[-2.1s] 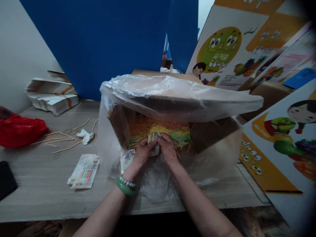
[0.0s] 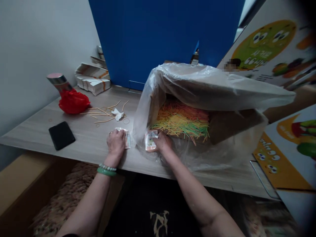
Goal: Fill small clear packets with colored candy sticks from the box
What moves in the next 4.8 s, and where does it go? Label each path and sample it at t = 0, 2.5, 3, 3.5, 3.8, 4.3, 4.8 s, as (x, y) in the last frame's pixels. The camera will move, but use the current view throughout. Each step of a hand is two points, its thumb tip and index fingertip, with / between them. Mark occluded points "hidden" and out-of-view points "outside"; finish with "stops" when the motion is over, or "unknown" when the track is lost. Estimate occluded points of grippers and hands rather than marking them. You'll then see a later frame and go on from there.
small clear printed packet: (152, 139) (167, 148) (169, 149) (162, 150) (174, 159) (174, 152) (173, 147)
bunch of colored candy sticks: hidden hidden hidden (200, 120) (177, 143) (179, 145) (181, 144)
left hand: (125, 132)/(125, 132) (170, 149)/(169, 148) (173, 150)/(171, 149) (165, 150)/(164, 149) (174, 162)/(173, 165) (170, 150)/(173, 151) (173, 150)/(173, 153)
right hand: (154, 138)/(156, 137) (194, 122)/(191, 118) (189, 125)/(187, 123) (191, 125)/(187, 125) (175, 145)/(173, 140) (178, 146)/(176, 139) (178, 143)/(178, 143)

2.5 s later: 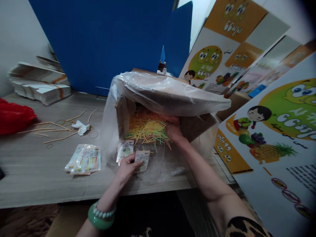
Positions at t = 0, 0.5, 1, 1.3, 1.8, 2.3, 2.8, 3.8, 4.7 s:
small clear printed packet: (142, 161) (145, 162) (137, 164) (150, 173) (149, 164) (149, 158) (150, 161) (147, 156) (146, 160)
bunch of colored candy sticks: hidden hidden (171, 126) (154, 151) (155, 154) (157, 153) (160, 148) (154, 144) (152, 148)
left hand: (145, 161)/(144, 160) (147, 162)/(147, 160) (140, 163)/(139, 162) (149, 176)/(148, 179) (147, 161)/(150, 161) (148, 161)/(149, 164) (152, 162)/(150, 158) (151, 158)/(141, 164) (152, 161)/(144, 165)
right hand: (167, 128)/(164, 124) (163, 131)/(162, 128) (164, 131)/(161, 131) (151, 154)/(150, 148) (154, 155)/(152, 147) (154, 152)/(154, 152) (155, 148)/(154, 148) (158, 136)/(157, 138) (156, 140)/(157, 143)

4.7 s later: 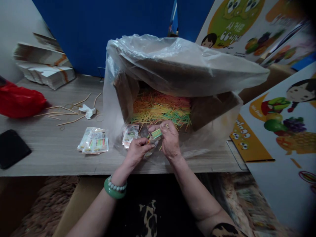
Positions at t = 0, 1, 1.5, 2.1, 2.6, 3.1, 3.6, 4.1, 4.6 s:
small clear printed packet: (151, 144) (150, 139) (136, 151) (97, 138) (96, 144) stops
left hand: (156, 145)/(149, 149) (152, 136)/(154, 133) (137, 146)/(139, 146) (100, 134)/(99, 129) (147, 143)/(148, 144) (154, 152)/(159, 142) (158, 153)/(160, 153) (156, 154)/(159, 155) (154, 154)/(161, 155)
right hand: (162, 124)/(162, 127) (155, 138)/(155, 138) (139, 148)/(140, 151) (166, 145)/(163, 146) (163, 154)/(160, 146) (172, 148)/(169, 152) (158, 135)/(155, 134) (160, 133)/(157, 130) (153, 138)/(151, 138)

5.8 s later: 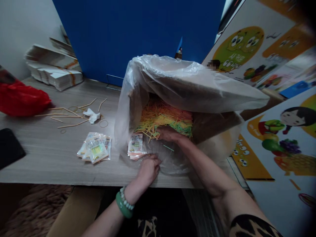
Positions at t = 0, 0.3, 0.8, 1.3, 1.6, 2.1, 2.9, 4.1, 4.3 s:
small clear printed packet: hidden hidden (136, 145) (136, 145) (136, 145) (134, 143) (134, 145) (157, 149) (153, 149)
bunch of colored candy sticks: hidden (162, 120) (157, 142) (158, 145) (159, 146) (160, 150) (158, 150) (169, 147) (175, 148)
left hand: (155, 165)/(160, 169) (155, 166)/(160, 169) (154, 156)/(155, 150) (160, 144)/(161, 138) (162, 149)/(162, 142) (135, 142)/(127, 142) (128, 139)/(125, 143) (156, 147)/(152, 148) (159, 148)/(156, 148)
right hand: (158, 138)/(157, 135) (164, 125)/(163, 122) (154, 146)/(153, 146) (156, 148)/(152, 149) (156, 149)/(153, 146) (157, 151)/(154, 149) (156, 150)/(154, 152) (168, 141)/(166, 141) (175, 141)/(174, 142)

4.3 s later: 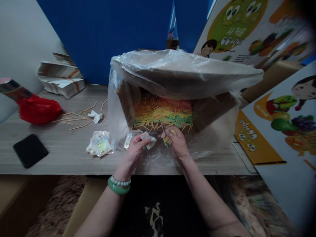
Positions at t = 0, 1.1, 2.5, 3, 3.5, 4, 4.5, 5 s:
small clear printed packet: (149, 140) (152, 147) (100, 143) (107, 141) (105, 142) stops
small clear printed packet: hidden hidden (134, 140) (134, 140) (132, 140) (133, 139) (152, 149) (145, 140)
bunch of colored candy sticks: (168, 138) (157, 140) hidden hidden hidden hidden hidden hidden
left hand: (153, 138)/(151, 139) (158, 144)/(157, 146) (91, 138)/(95, 139) (100, 137)/(97, 133) (103, 145)/(104, 144) (122, 144)/(121, 139) (150, 154)/(147, 156) (146, 145)/(146, 146)
right hand: (168, 131)/(168, 132) (153, 135)/(152, 138) (132, 153)/(129, 153) (110, 151)/(115, 151) (132, 142)/(138, 139) (141, 136)/(138, 137) (175, 159)/(171, 154) (183, 140)/(179, 141)

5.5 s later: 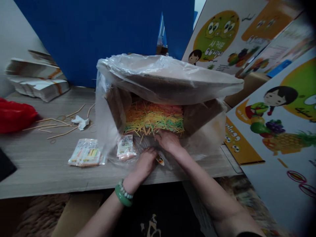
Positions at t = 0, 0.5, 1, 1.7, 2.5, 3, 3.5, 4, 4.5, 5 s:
small clear printed packet: (159, 159) (157, 158) (158, 160) (155, 154) (159, 142) (147, 149) (151, 144) (148, 151) (144, 154) (147, 150)
bunch of colored candy sticks: hidden hidden hidden (160, 115) (161, 129) (162, 139) (165, 139) (157, 143) (155, 147) (155, 148)
left hand: (153, 158)/(158, 159) (151, 159)/(156, 160) (151, 159)/(157, 161) (151, 159)/(153, 161) (154, 144)/(156, 140) (151, 148)/(149, 144) (154, 144)/(154, 146) (149, 148)/(151, 149) (147, 149)/(142, 156) (148, 148)/(146, 152)
right hand: (156, 136)/(158, 136) (150, 127)/(151, 126) (153, 122)/(150, 121) (159, 118)/(157, 119) (149, 146)/(144, 142) (160, 138)/(159, 137) (160, 139)/(159, 138) (154, 144)/(150, 139) (152, 145)/(151, 145) (150, 150)/(151, 151)

